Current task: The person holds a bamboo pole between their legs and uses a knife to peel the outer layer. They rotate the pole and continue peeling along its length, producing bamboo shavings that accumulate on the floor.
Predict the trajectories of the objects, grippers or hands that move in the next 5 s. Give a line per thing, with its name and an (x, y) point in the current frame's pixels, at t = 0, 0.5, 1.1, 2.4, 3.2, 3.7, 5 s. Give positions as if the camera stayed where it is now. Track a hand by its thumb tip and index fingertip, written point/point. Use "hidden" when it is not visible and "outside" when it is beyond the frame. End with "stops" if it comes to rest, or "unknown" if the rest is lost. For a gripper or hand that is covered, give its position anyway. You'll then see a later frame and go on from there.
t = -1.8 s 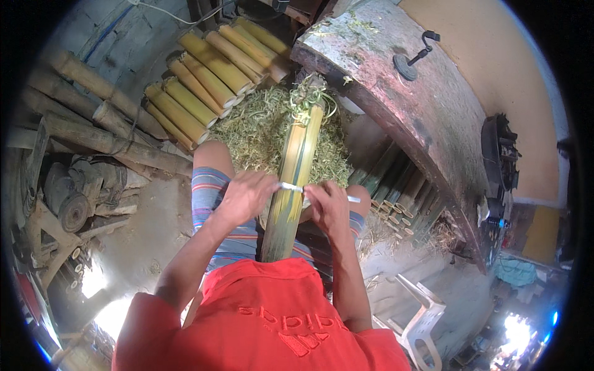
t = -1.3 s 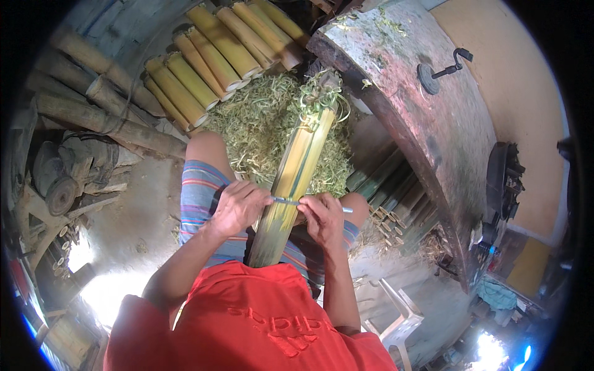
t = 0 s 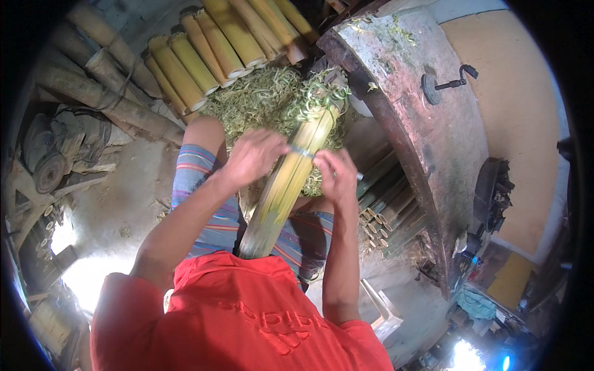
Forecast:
slim metal knife: (311, 155) (302, 182) (327, 112) (311, 165) (317, 142) (313, 156) (375, 106)
left hand: (288, 148)/(282, 143) (274, 178)/(268, 172) (307, 110)/(302, 106) (280, 165)/(277, 159) (288, 139)/(285, 135) (286, 144)/(282, 139) (319, 114)/(318, 91)
right hand: (318, 158)/(320, 153) (305, 185)/(308, 179) (336, 124)/(338, 121) (315, 169)/(318, 164) (323, 146)/(325, 140) (315, 155)/(319, 147) (366, 126)/(359, 123)

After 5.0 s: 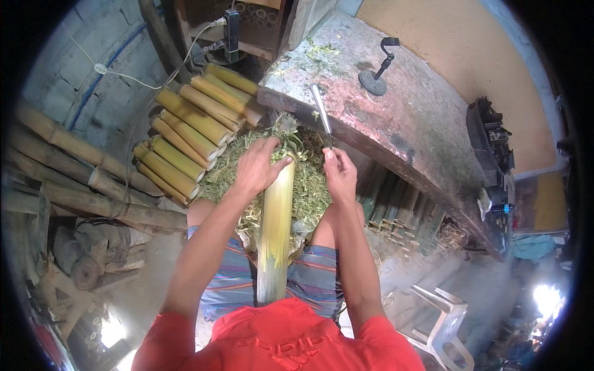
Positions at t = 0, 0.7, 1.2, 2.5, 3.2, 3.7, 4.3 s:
slim metal knife: (327, 130) (311, 131) (301, 138) (301, 143) (318, 146) (283, 214) (294, 240)
left hand: (283, 161)/(274, 143) (194, 175)/(197, 175) (260, 150)/(245, 152) (282, 249)/(253, 220) (278, 258)/(271, 239) (280, 260)/(263, 243) (260, 241)/(259, 236)
right hand: (326, 151)/(322, 151) (304, 150)/(299, 155) (293, 147)/(290, 156) (290, 154)/(289, 161) (312, 163)/(306, 162) (297, 226)/(301, 213) (288, 246)/(288, 239)

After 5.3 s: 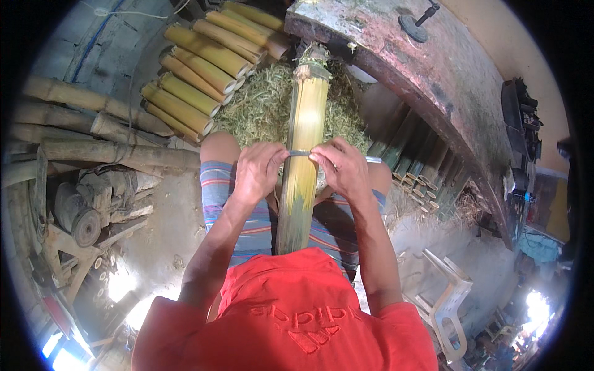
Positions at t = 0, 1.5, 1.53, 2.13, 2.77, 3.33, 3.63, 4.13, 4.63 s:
slim metal knife: (321, 156) (382, 128) (382, 135) (380, 147) (335, 135) (325, 144) (347, 148) (328, 146) (321, 172)
left hand: (279, 163)/(278, 161) (289, 160)/(285, 144) (294, 174)/(293, 160) (313, 191)/(275, 158) (311, 194)/(279, 163) (327, 162)/(321, 150) (298, 172)/(293, 168) (306, 201)/(287, 171) (285, 172)/(286, 156)
right hand: (313, 165)/(315, 159) (373, 132)/(368, 130) (377, 140)/(372, 138) (371, 170)/(374, 158) (339, 164)/(334, 150) (330, 178)/(324, 163) (343, 178)/(342, 163) (326, 175)/(325, 160) (330, 177)/(321, 167)

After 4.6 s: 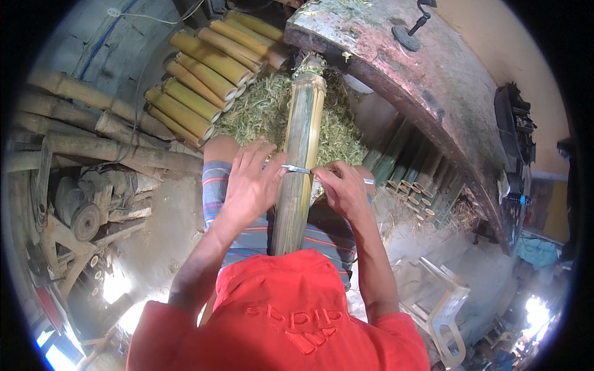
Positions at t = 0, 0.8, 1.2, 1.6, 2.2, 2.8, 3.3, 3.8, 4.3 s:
slim metal knife: (316, 173) (317, 140) (321, 93) (307, 206) (320, 96) (316, 125) (305, 217) (317, 132) (322, 93)
left hand: (282, 172)/(282, 157) (283, 138)/(283, 138) (289, 89)/(286, 86) (268, 207)/(270, 204) (287, 93)/(285, 90) (284, 124)/(283, 123) (272, 215)/(272, 212) (282, 131)/(279, 127) (288, 90)/(285, 87)
right hand: (325, 180)/(316, 170) (326, 143)/(319, 136) (325, 95)/(322, 87) (317, 211)/(308, 202) (326, 100)/(322, 92) (322, 129)/(318, 121) (317, 218)/(310, 212) (321, 139)/(319, 132) (326, 103)/(323, 95)

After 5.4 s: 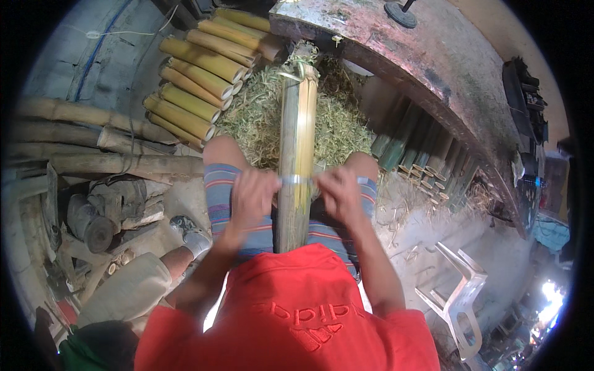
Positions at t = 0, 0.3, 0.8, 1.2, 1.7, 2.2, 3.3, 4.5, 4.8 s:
slim metal knife: (311, 180) (312, 133) (314, 128) (301, 75) (366, 57) (329, 146) (312, 83) (317, 172) (315, 146)
left hand: (272, 187)/(271, 183) (280, 138)/(276, 133) (283, 130)/(281, 126) (271, 101)/(253, 81) (310, 179)/(297, 154) (297, 186)/(278, 163) (279, 91)/(278, 88) (282, 179)/(282, 175) (282, 154)/(281, 151)
right hand: (323, 187)/(317, 179) (318, 140)/(315, 130) (322, 135)/(318, 127) (314, 92)/(319, 82) (343, 67)/(338, 78) (351, 162)/(350, 153) (321, 92)/(316, 86) (330, 176)/(318, 167) (329, 150)/(320, 144)

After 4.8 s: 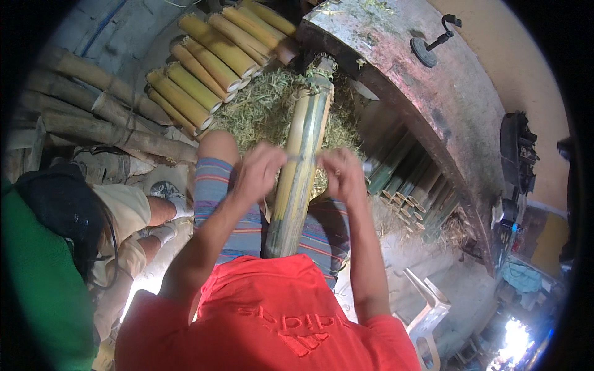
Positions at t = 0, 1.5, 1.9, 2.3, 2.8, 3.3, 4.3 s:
slim metal knife: (314, 160) (298, 223) (323, 102) (295, 220) (299, 194) (295, 220) (304, 169)
left hand: (280, 160)/(280, 157) (264, 223)/(262, 218) (286, 101)/(282, 100) (260, 217)/(259, 215) (257, 193)/(255, 190) (261, 207)/(259, 204) (265, 169)/(264, 167)
right hand: (327, 166)/(319, 159) (301, 227)/(303, 220) (325, 110)/(326, 106) (300, 222)/(301, 214) (303, 198)/(306, 192) (298, 217)/(300, 209) (307, 179)/(310, 170)

